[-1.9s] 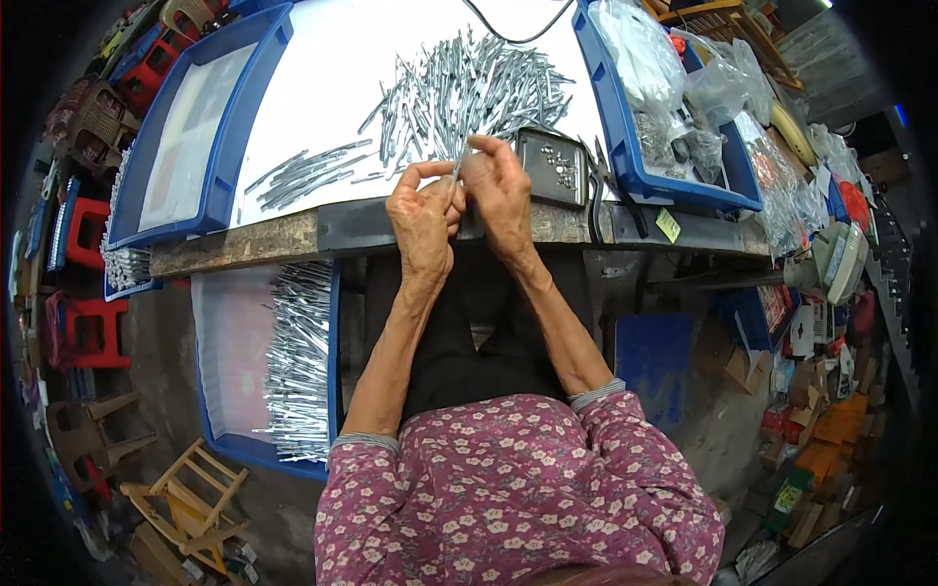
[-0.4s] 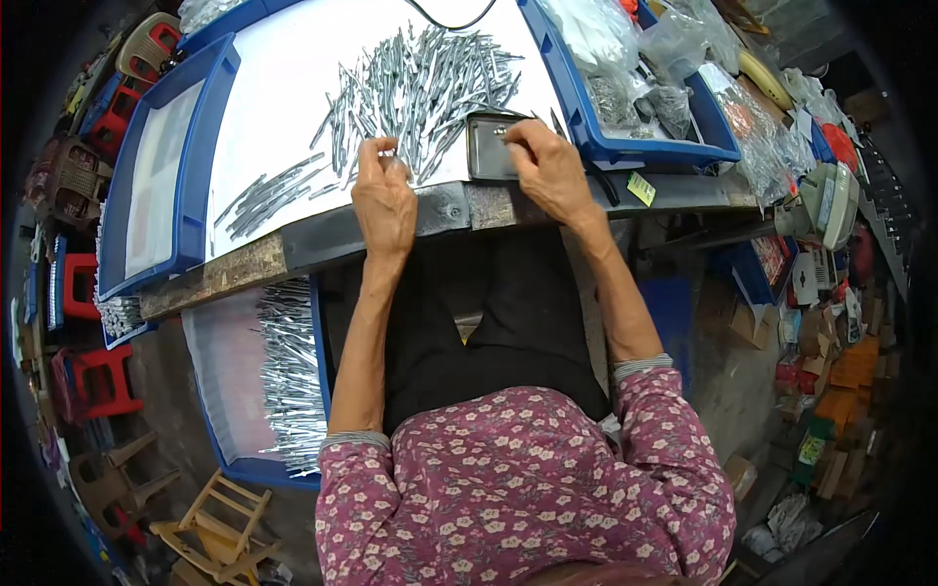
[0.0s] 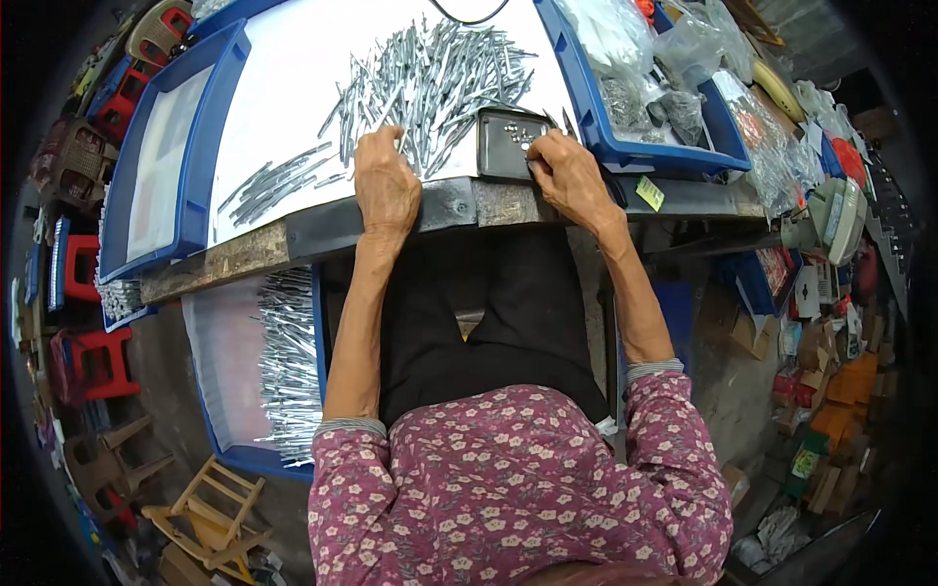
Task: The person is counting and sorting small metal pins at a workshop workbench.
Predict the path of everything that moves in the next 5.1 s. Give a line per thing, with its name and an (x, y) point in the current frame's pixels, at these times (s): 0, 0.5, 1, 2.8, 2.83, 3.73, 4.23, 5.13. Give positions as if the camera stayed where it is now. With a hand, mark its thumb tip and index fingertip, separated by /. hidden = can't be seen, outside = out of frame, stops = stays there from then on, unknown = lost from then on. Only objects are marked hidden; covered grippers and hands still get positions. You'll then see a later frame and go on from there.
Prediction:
thin silver metal pin: (384, 122) (340, 181) (302, 173) hidden hidden hidden hidden hidden
thin silver metal pin: hidden hidden hidden hidden hidden (423, 170) (443, 184) (447, 185)
left hand: (395, 157)/(399, 135) (331, 196)/(334, 180) (286, 187)/(289, 182) (390, 188)/(396, 181) (396, 190)/(403, 183) (435, 170)/(433, 153) (441, 191)/(443, 178) (443, 201)/(442, 200)
right hand: (538, 160)/(540, 155) (537, 155)/(538, 149) (535, 146)/(541, 142) (432, 199)/(430, 192) (431, 204)/(430, 196) (453, 220)/(454, 219) (465, 182)/(462, 173) (457, 190)/(459, 179)

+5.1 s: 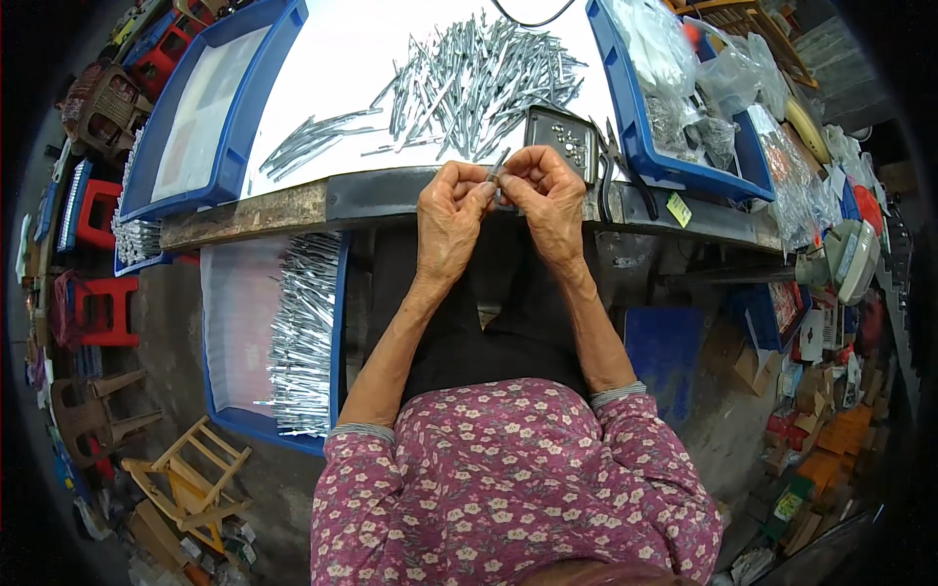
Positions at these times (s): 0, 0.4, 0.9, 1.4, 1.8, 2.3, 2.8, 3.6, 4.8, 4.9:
left hand: (489, 185)/(489, 184) (488, 184)/(487, 184) (490, 187)/(487, 186) (488, 185)/(484, 185) (491, 183)/(485, 184) (496, 185)/(492, 190) (491, 181)/(491, 186) (480, 178)/(479, 177) (485, 165)/(488, 160) (487, 164)/(489, 159)
right hand: (505, 176)/(508, 166) (505, 176)/(511, 168) (505, 177)/(513, 171) (503, 175)/(512, 171) (505, 176)/(514, 172) (508, 177)/(519, 175) (518, 180)/(522, 160) (541, 120)/(544, 116) (531, 152)/(533, 145) (526, 154)/(527, 147)

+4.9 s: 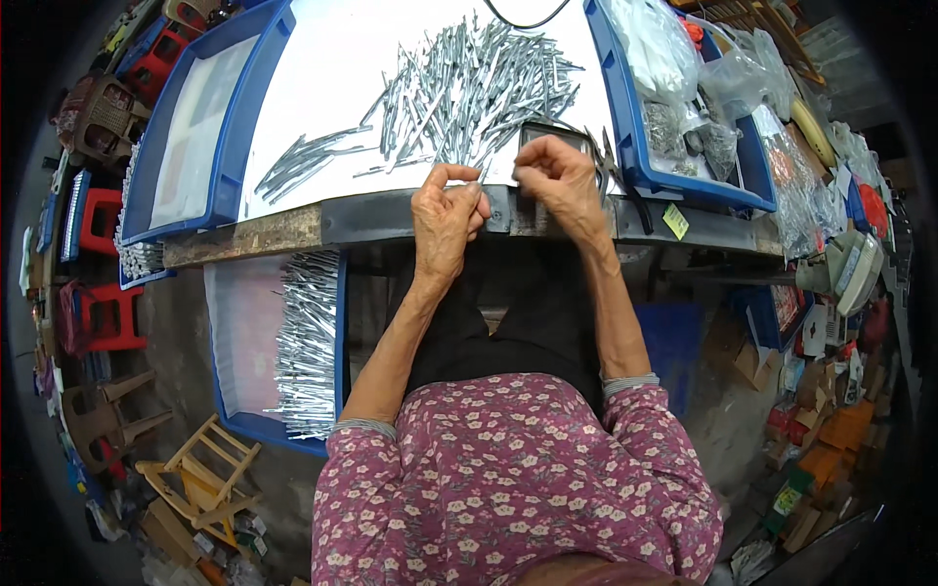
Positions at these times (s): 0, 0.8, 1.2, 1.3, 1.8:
right hand: (518, 171)/(519, 163) (497, 182)/(501, 170) (502, 178)/(509, 155) stops

